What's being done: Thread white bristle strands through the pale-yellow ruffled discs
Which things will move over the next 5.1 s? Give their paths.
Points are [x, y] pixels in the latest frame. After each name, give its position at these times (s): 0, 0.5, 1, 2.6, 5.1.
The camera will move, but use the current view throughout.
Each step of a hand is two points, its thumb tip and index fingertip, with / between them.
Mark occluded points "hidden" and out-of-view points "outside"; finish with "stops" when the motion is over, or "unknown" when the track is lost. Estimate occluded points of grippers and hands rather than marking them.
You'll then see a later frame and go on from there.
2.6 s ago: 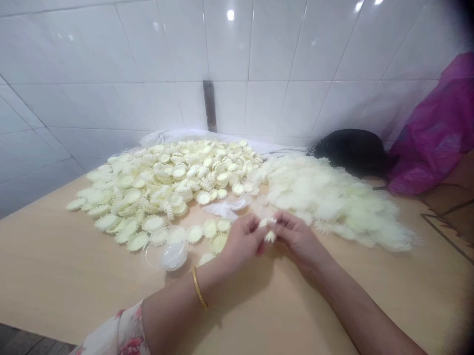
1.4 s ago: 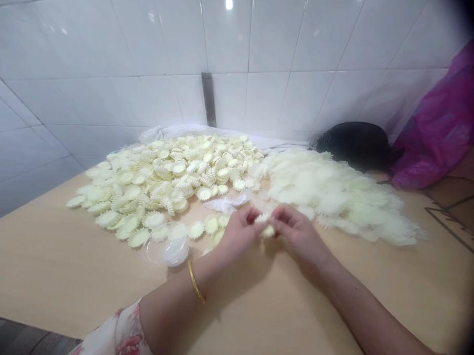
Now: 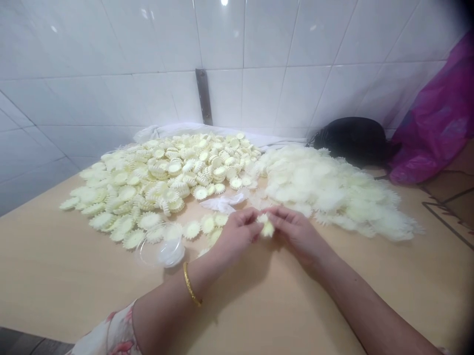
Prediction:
pale-yellow ruffled disc stack: [266, 226] [264, 213] [258, 220] [252, 220] [251, 222]
left hand: [267, 225]/[264, 227] [273, 221]/[267, 214] [265, 214]/[262, 219] [262, 213]/[262, 219] [259, 219]/[259, 214]
right hand: [269, 214]/[262, 216] [270, 210]/[272, 216] [269, 212]/[267, 215] [267, 217]/[262, 223] [339, 193]/[327, 204]

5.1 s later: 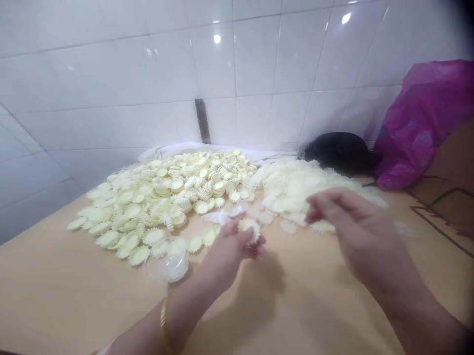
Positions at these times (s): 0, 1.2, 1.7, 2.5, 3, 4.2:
pale-yellow ruffled disc stack: [250, 232] [261, 224] [264, 232] [271, 235] [264, 236] [257, 230]
left hand: [256, 228]/[256, 224] [267, 227]/[267, 228] [271, 225]/[265, 244] [277, 230]/[273, 242] [264, 215]/[271, 226] [265, 221]/[260, 228]
right hand: [319, 202]/[312, 211] [268, 216]/[273, 224] [265, 224]/[264, 219] [290, 200]/[293, 211] [282, 221]/[274, 222] [276, 214]/[275, 225]

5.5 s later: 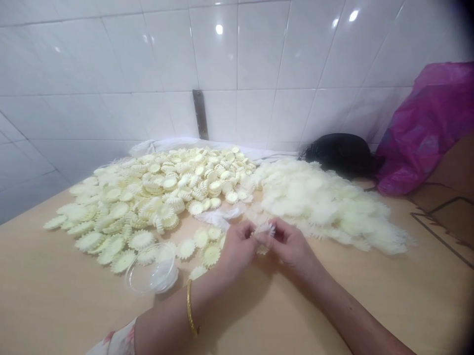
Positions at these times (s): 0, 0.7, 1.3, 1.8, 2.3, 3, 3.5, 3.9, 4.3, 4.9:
pale-yellow ruffled disc stack: [263, 239] [268, 245] [272, 239] [280, 251] [266, 240] [267, 241] [266, 242] [273, 239] [286, 263] [262, 243]
left hand: [265, 237]/[258, 240] [270, 250]/[268, 246] [273, 242]/[261, 238] [286, 249]/[277, 252] [272, 226]/[263, 243] [270, 228]/[265, 241] [272, 239]/[266, 248] [277, 238]/[269, 250] [291, 257]/[278, 273] [265, 223]/[259, 244]
right hand: [258, 238]/[266, 239] [266, 234]/[270, 246] [276, 222]/[278, 237] [290, 210]/[296, 203] [276, 219]/[271, 229] [266, 229]/[270, 241] [267, 230]/[265, 240] [278, 217]/[284, 234] [311, 200]/[319, 218] [295, 207]/[290, 207]

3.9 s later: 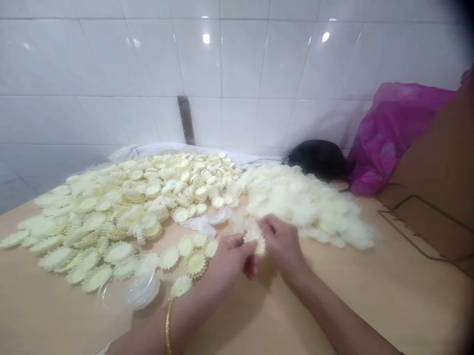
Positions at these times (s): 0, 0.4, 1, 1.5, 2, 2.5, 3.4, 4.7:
pale-yellow ruffled disc stack: [256, 243] [267, 265] [245, 247] [240, 235] [245, 239] [245, 236] [245, 242] [248, 237]
left hand: [259, 241]/[252, 254] [272, 259]/[259, 275] [248, 227]/[242, 248] [231, 219]/[247, 243] [251, 238]/[241, 242] [247, 238]/[240, 240] [250, 237]/[245, 246] [248, 232]/[253, 231]
right hand: [260, 220]/[266, 236] [291, 203]/[299, 220] [276, 210]/[272, 210] [249, 236]/[250, 245] [251, 232]/[253, 242] [246, 237]/[253, 240] [252, 234]/[244, 231] [251, 232]/[256, 228]

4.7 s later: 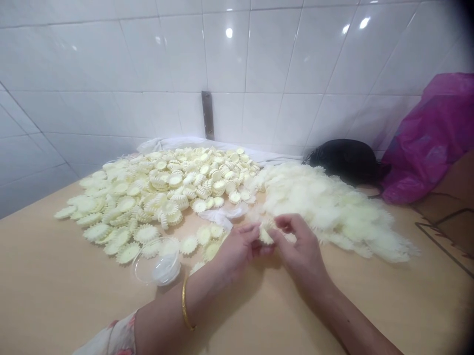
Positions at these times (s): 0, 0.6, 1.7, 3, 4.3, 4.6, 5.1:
pale-yellow ruffled disc stack: [267, 233] [265, 240] [267, 242] [272, 250] [262, 241] stops
left hand: [266, 227]/[272, 227] [263, 244]/[262, 234] [268, 247]/[263, 241] [278, 250]/[272, 256] [271, 235]/[266, 240] [266, 228]/[266, 237] [271, 238]/[260, 244]
right hand: [270, 228]/[275, 225] [268, 228]/[272, 243] [272, 227]/[274, 238] [300, 209]/[293, 204] [266, 231]/[271, 238] [268, 230]/[271, 242] [264, 234]/[266, 241]

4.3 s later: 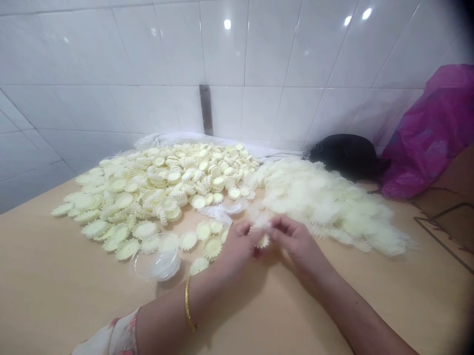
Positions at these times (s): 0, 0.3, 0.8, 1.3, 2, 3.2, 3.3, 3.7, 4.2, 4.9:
pale-yellow ruffled disc stack: [261, 237] [264, 236] [263, 239] [271, 245] [279, 256] [255, 240] [256, 241] [266, 233] [261, 234] [270, 240]
left hand: [271, 230]/[266, 235] [266, 224]/[265, 232] [271, 233]/[259, 240] [272, 248]/[266, 242] [278, 253]/[267, 247] [258, 219]/[259, 235] [258, 220]/[258, 237] [275, 233]/[271, 233] [263, 228]/[258, 237] [273, 233]/[264, 243]
right hand: [266, 227]/[271, 233] [268, 225]/[271, 238] [264, 230]/[266, 237] [271, 228]/[281, 243] [310, 201]/[306, 213] [265, 235]/[260, 228] [264, 235]/[260, 230] [274, 221]/[279, 229] [264, 231]/[267, 235] [267, 230]/[270, 239]

